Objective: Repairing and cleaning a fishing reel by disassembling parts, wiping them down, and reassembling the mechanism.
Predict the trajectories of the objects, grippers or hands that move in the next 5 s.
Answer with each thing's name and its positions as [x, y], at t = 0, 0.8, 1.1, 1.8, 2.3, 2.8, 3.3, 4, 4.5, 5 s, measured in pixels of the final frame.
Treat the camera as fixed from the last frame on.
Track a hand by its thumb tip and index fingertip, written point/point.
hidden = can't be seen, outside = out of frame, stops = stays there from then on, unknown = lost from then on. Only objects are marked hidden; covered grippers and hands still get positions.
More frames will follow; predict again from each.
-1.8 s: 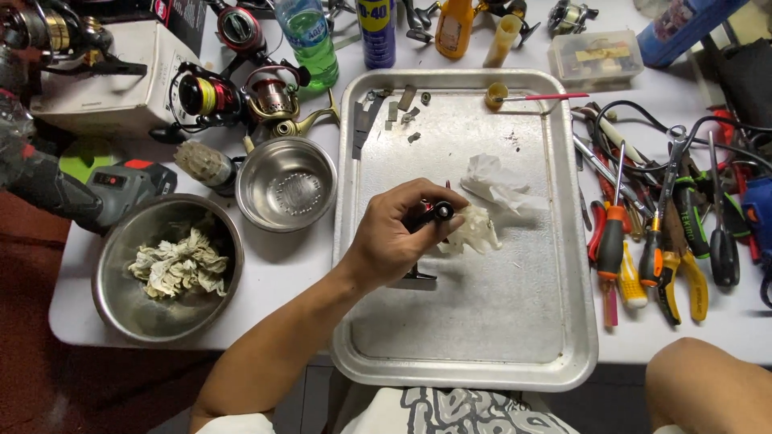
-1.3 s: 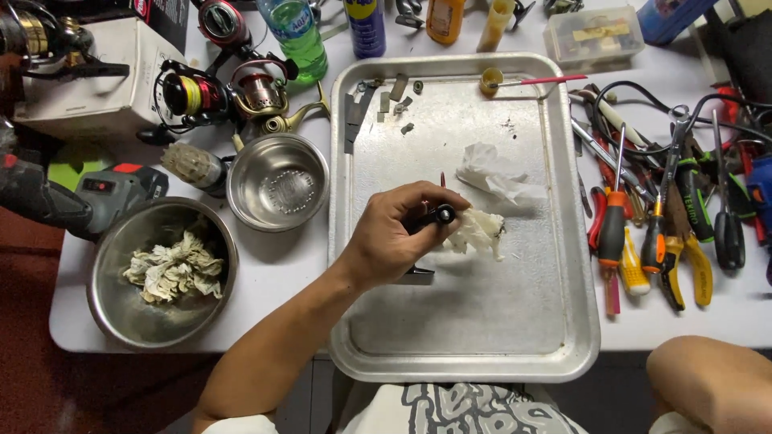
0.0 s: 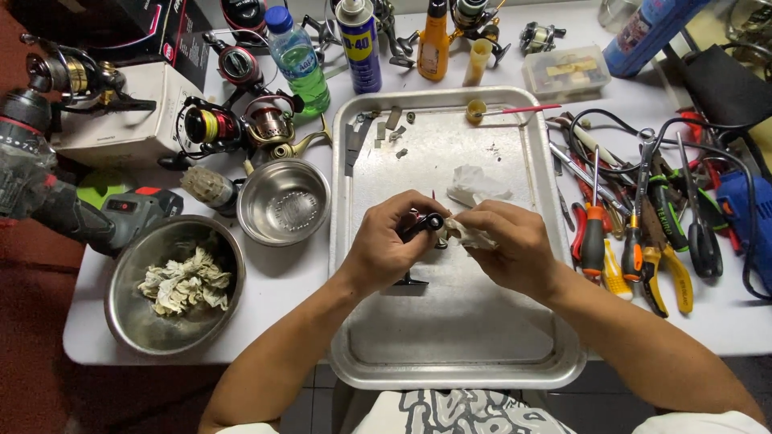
crumpled stained tissue: [473, 235] [467, 239] [464, 248] [465, 243] [469, 234] [470, 236] [483, 238] [490, 232] [497, 232] [477, 234]
left hand: [436, 229]/[450, 213] [436, 234]/[445, 222] [438, 238]/[440, 213] [451, 232]/[449, 225] [439, 231]/[444, 216] [443, 235]/[448, 225] [445, 237]/[454, 219] [452, 235]/[460, 210] stops
right hand: [464, 231]/[453, 224] [464, 227]/[457, 219] [461, 235]/[456, 234] [455, 243]/[454, 220] [464, 234]/[456, 209] [460, 229]/[447, 224] [473, 229]/[469, 225] [467, 224]/[461, 222] [473, 224]/[466, 223] [481, 224]/[470, 217]

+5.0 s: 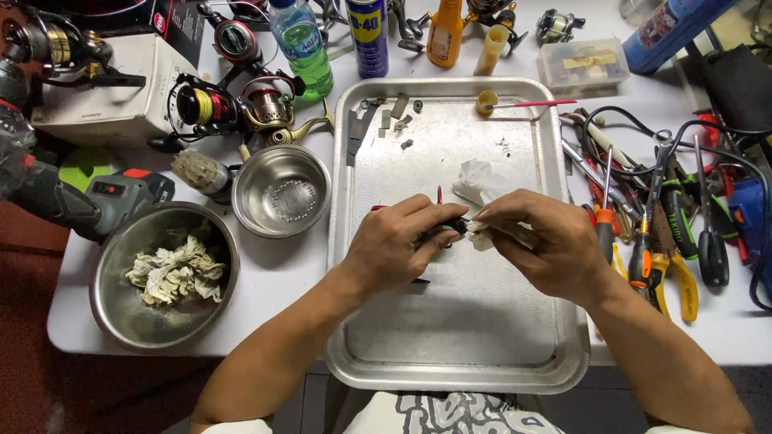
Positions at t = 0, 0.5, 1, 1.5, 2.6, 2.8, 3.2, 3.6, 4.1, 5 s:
crumpled stained tissue: [486, 236] [484, 244] [482, 242] [511, 222] [491, 255] [519, 242] [512, 245] [477, 247] stops
left hand: [457, 233]/[464, 210] [455, 233]/[459, 211] [457, 239]/[461, 219] [455, 237]/[468, 212] [465, 256]/[481, 238] [463, 253]/[478, 240] [460, 258]/[477, 246] [422, 217]/[430, 196] [424, 219]/[422, 196] [431, 225]/[434, 204]
right hand: [490, 226]/[479, 219] [488, 235]/[477, 226] [481, 231]/[466, 234] [515, 203]/[510, 192] [486, 245]/[477, 255] [508, 235]/[503, 234] [498, 241]/[491, 239] [490, 226]/[487, 221] [622, 133]/[620, 135] [675, 172]/[684, 196]

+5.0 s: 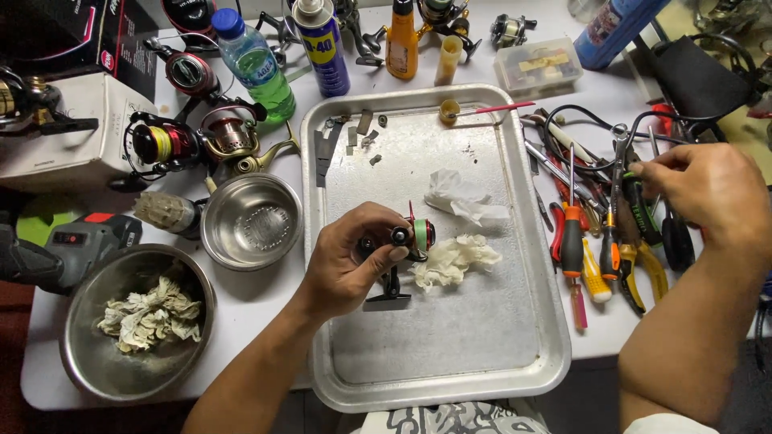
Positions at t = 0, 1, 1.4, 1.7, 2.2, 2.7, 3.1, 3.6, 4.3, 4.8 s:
metal tweezers: [543, 210] [543, 210] [543, 210] [543, 210] [543, 210] [543, 210] [544, 210] [566, 175] [466, 220] [452, 215]
left hand: [402, 250]/[403, 228] [404, 249]/[404, 224] [383, 231]/[385, 215] [380, 229]/[382, 211] [385, 235]/[387, 218] [400, 249]/[399, 228] [410, 256]/[408, 234] [410, 256]/[415, 232] [416, 267]/[427, 244] [415, 267]/[421, 245]
right hand: [635, 165]/[646, 187] [563, 156]/[577, 147] [593, 167]/[596, 159] [617, 146]/[625, 142] [578, 171]/[584, 168] [539, 192]/[555, 196] [549, 191]/[560, 195] [570, 185]/[575, 176] [481, 236]/[474, 219] [471, 243]/[466, 221]

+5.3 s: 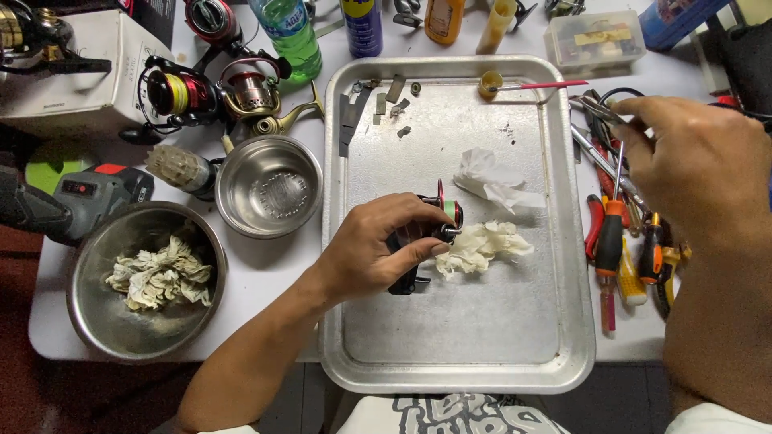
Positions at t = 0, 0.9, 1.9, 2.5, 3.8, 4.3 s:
red and black spinning reel with green line: [419, 227] [468, 213] [513, 201] [507, 198] [417, 204] [420, 204]
metal tweezers: [607, 113] [530, 184] hidden hidden [480, 217] [484, 217]
left hand: [444, 248]/[450, 223] [470, 233]/[477, 215] [556, 200]/[555, 183] [551, 206]/[544, 189] [442, 241]/[450, 222] [445, 243]/[454, 215]
right hand: [618, 129]/[620, 104] [513, 199]/[517, 176] [573, 164]/[592, 157] [572, 165]/[590, 161] [496, 227]/[486, 211] [493, 230]/[482, 220]

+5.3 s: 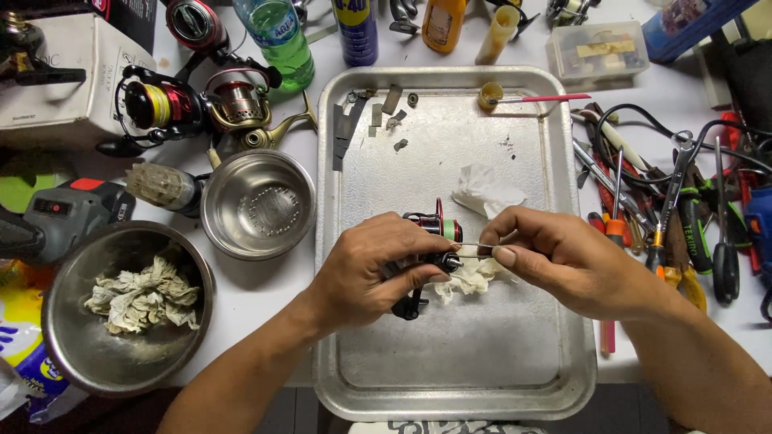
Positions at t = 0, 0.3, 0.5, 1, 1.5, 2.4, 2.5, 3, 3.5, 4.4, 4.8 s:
metal tweezers: [485, 247] [484, 249] [483, 252] [483, 251] [479, 252] [481, 262] [479, 265] [477, 258] [479, 257] [480, 264] [479, 251]
left hand: [443, 277]/[452, 245] [442, 274]/[455, 248] [443, 278]/[457, 252] [443, 278]/[456, 252] [441, 280]/[460, 255] [443, 287]/[458, 264] [444, 289]/[459, 269] [437, 288]/[458, 265] [439, 285]/[457, 263] [440, 295]/[463, 272] [437, 278]/[454, 255]
right hand: [496, 252]/[480, 262] [494, 254]/[478, 260] [490, 256]/[478, 266] [491, 255]/[476, 265] [489, 253]/[473, 261] [497, 274]/[484, 256] [493, 277]/[480, 260] [491, 266]/[474, 263] [490, 261]/[476, 261] stops

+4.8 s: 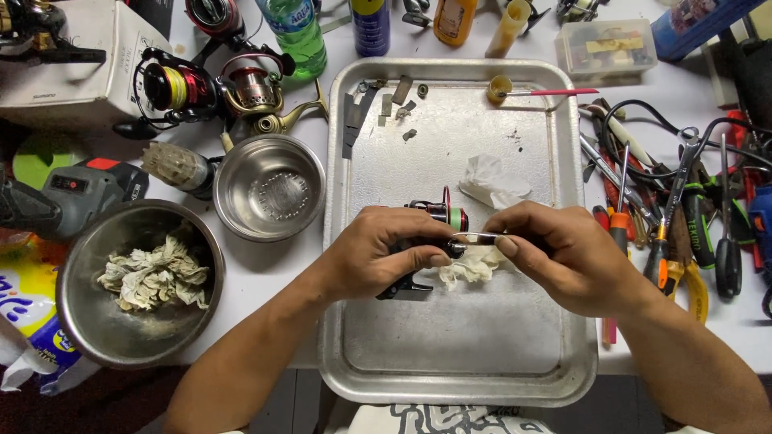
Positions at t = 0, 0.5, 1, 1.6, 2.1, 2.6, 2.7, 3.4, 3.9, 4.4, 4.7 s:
metal tweezers: [486, 235] [486, 232] [487, 241] [488, 235] [530, 176] [533, 172] [537, 185] [498, 289] [493, 293] [485, 282] [489, 278]
left hand: [445, 259]/[461, 238] [448, 250]/[461, 230] [448, 267]/[468, 243] [444, 262]/[461, 241] [443, 274]/[446, 251] [459, 298]/[459, 267] [461, 293]/[458, 263] [463, 292]/[461, 266] [461, 286]/[458, 264] [462, 278]/[461, 261] [458, 273]/[454, 252]
right hand: [502, 244]/[486, 240] [501, 231]/[480, 231] [501, 245]/[483, 245] [502, 240]/[481, 237] [542, 189]/[535, 171] [544, 182]/[544, 170] [550, 197]/[547, 180] [518, 281]/[518, 279] [519, 290]/[511, 287] [505, 281]/[492, 276] [510, 279]/[496, 273]

